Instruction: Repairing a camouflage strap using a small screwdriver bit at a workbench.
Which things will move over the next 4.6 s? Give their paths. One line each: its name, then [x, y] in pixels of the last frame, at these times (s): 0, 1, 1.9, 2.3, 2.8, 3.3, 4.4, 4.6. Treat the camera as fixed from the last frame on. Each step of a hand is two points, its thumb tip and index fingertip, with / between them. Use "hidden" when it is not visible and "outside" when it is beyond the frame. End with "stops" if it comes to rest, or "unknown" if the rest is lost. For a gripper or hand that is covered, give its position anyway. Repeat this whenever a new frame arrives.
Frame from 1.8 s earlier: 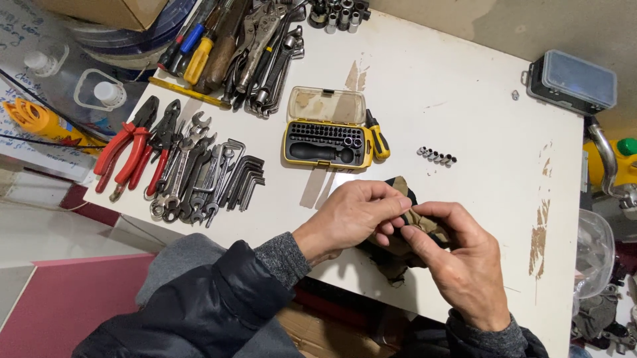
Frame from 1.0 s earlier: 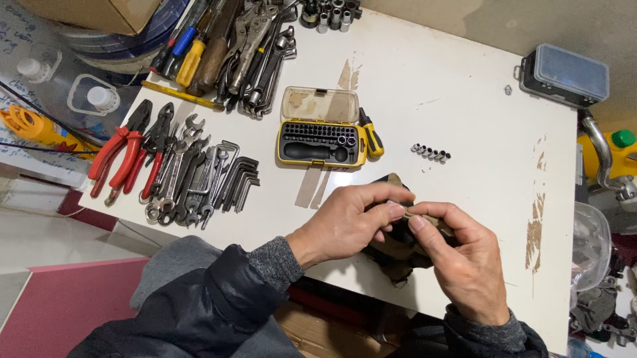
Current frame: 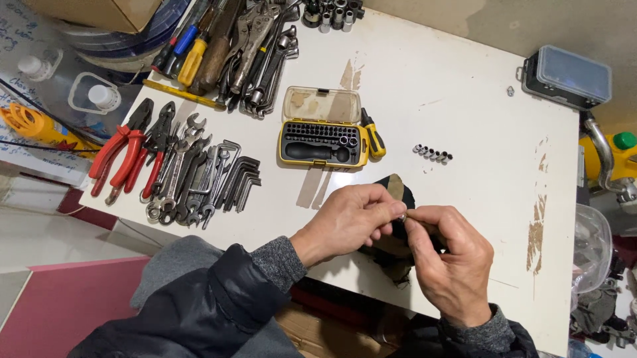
camouflage cloth: [395, 244] [396, 246] [396, 247] [402, 239] [406, 237] [389, 214] [395, 218] [398, 227]
left hand: [403, 206]/[397, 219] [409, 207]/[390, 235] [408, 197]/[395, 235] [401, 201]/[396, 210] [399, 213]/[401, 223] [380, 177]/[383, 188] [395, 196]/[385, 214] [395, 201]/[387, 219]
right hand: [414, 221]/[407, 222] [413, 226]/[411, 226] [414, 223]/[408, 229] [424, 216]/[428, 206] [434, 210]/[435, 199] [392, 243]/[392, 221] [392, 237]/[393, 220] [400, 230]/[406, 211]

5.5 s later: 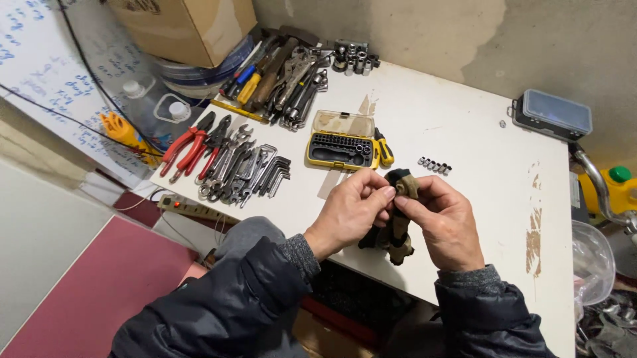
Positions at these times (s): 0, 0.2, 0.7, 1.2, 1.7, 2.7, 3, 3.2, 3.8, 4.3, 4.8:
camouflage cloth: [395, 219] [395, 220] [375, 235] [379, 237] [384, 241] [379, 245] [385, 247] [387, 240] [376, 242] stops
left hand: [390, 188]/[388, 189] [389, 195]/[385, 195] [374, 204]/[376, 207] [377, 204]/[373, 211] [378, 215]/[373, 217] [375, 218]/[370, 218] [382, 220]/[375, 224] [381, 210]/[375, 215] [377, 210]/[371, 216] [376, 213]/[376, 215] [376, 218]/[375, 219]
right hand: [396, 198]/[401, 185] [396, 201]/[399, 188] [381, 217]/[380, 200] [384, 217]/[382, 209] [389, 220]/[390, 217] [387, 228]/[386, 228] [387, 228]/[388, 226] [393, 219]/[392, 209] [389, 222]/[385, 220] [385, 230]/[387, 226] [387, 232]/[391, 228]

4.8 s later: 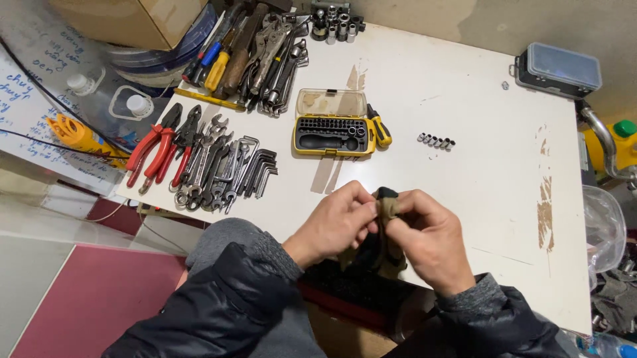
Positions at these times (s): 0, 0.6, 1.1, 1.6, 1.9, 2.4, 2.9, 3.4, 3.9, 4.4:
camouflage cloth: [377, 237] [383, 237] [388, 239] [388, 235] [375, 236] [391, 236] [379, 236] [385, 234] [375, 237] [386, 233]
right hand: [387, 223]/[391, 217] [384, 216]/[395, 213] [391, 213]/[398, 209] [388, 207]/[394, 204] [386, 218]/[388, 213] [393, 209]/[402, 207] [389, 218]/[387, 211] [389, 213]/[392, 203] [387, 220]/[387, 216] [386, 216]/[389, 208]

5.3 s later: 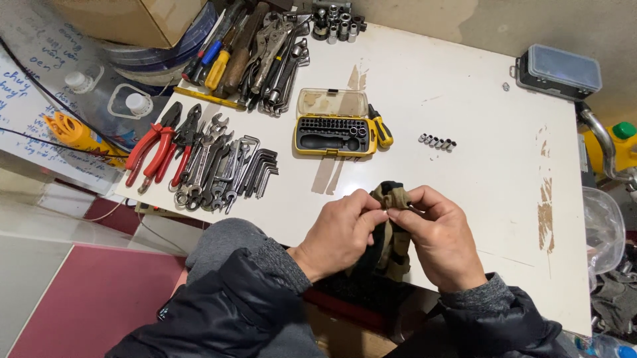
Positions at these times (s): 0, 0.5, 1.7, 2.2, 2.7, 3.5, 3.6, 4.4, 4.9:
left hand: [381, 210]/[379, 212] [378, 205]/[375, 222] [379, 204]/[379, 207] [380, 206]/[378, 218] [386, 207]/[381, 215] [376, 201]/[377, 215] [378, 202]/[376, 214] [377, 200]/[373, 209] [382, 196]/[377, 214]
right hand: [390, 214]/[393, 204] [388, 214]/[388, 215] [388, 211]/[390, 206] [392, 217]/[391, 213] [393, 208]/[399, 182] [386, 216]/[387, 204] [391, 211]/[391, 200] [391, 216]/[392, 209] [387, 212]/[390, 204]

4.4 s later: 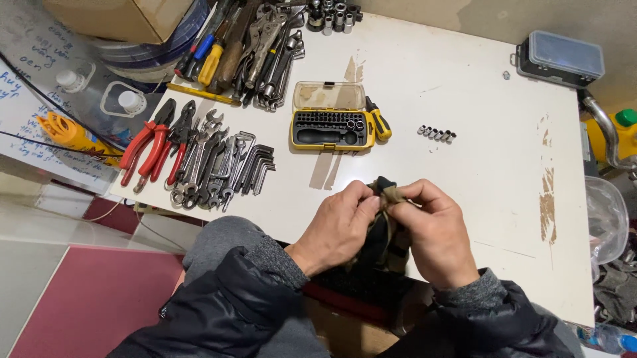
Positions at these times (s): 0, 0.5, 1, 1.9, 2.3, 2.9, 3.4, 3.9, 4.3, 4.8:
camouflage cloth: [384, 231] [383, 232] [368, 238] [368, 239] [389, 233] [370, 239] [379, 237] [386, 233] stops
left hand: [375, 195]/[371, 205] [380, 191]/[375, 209] [371, 202]/[376, 215] [376, 196]/[375, 217] [383, 201]/[373, 208] [376, 197]/[372, 222] [378, 198]/[371, 218] [380, 194]/[367, 215] [378, 197]/[369, 214] [386, 199]/[376, 212]
right hand: [389, 211]/[391, 205] [385, 208]/[388, 199] [383, 215]/[379, 208] [382, 217]/[379, 214] [393, 210]/[397, 204] [386, 217]/[384, 209] [388, 215]/[389, 210] [388, 210]/[393, 207] stops

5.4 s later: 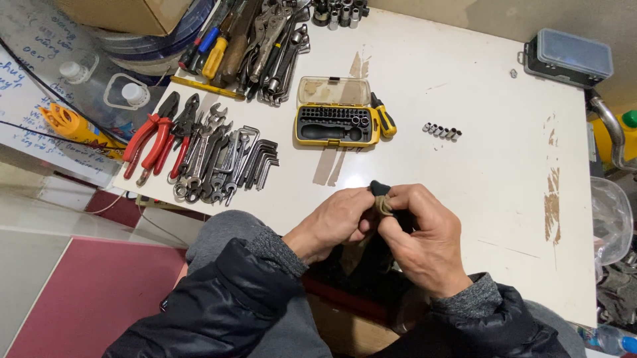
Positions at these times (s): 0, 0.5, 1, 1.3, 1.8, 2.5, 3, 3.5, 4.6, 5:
camouflage cloth: [369, 237] [380, 234] [387, 226] [375, 230] [390, 227] [389, 234] [389, 237] [384, 240] [379, 245] [391, 247]
small chrome socket: hidden hidden [377, 193] [373, 198] [388, 187] [392, 191] [391, 194] [394, 193] [389, 214] hidden
left hand: [374, 198]/[381, 214] [384, 197]/[378, 213] [375, 185]/[373, 204] [377, 187]/[376, 208] [379, 183]/[382, 204] [388, 190]/[390, 205] [387, 191]/[390, 203] [388, 194]/[388, 196] [390, 202]/[379, 225] [390, 211]/[390, 214]
right hand: [385, 214]/[384, 208] [395, 211]/[393, 203] [405, 198]/[409, 180] [382, 209]/[381, 193] [394, 195]/[395, 190] [404, 205]/[401, 192] [400, 201]/[404, 181] [399, 203]/[397, 195] [395, 218]/[389, 218] [399, 219]/[397, 216]

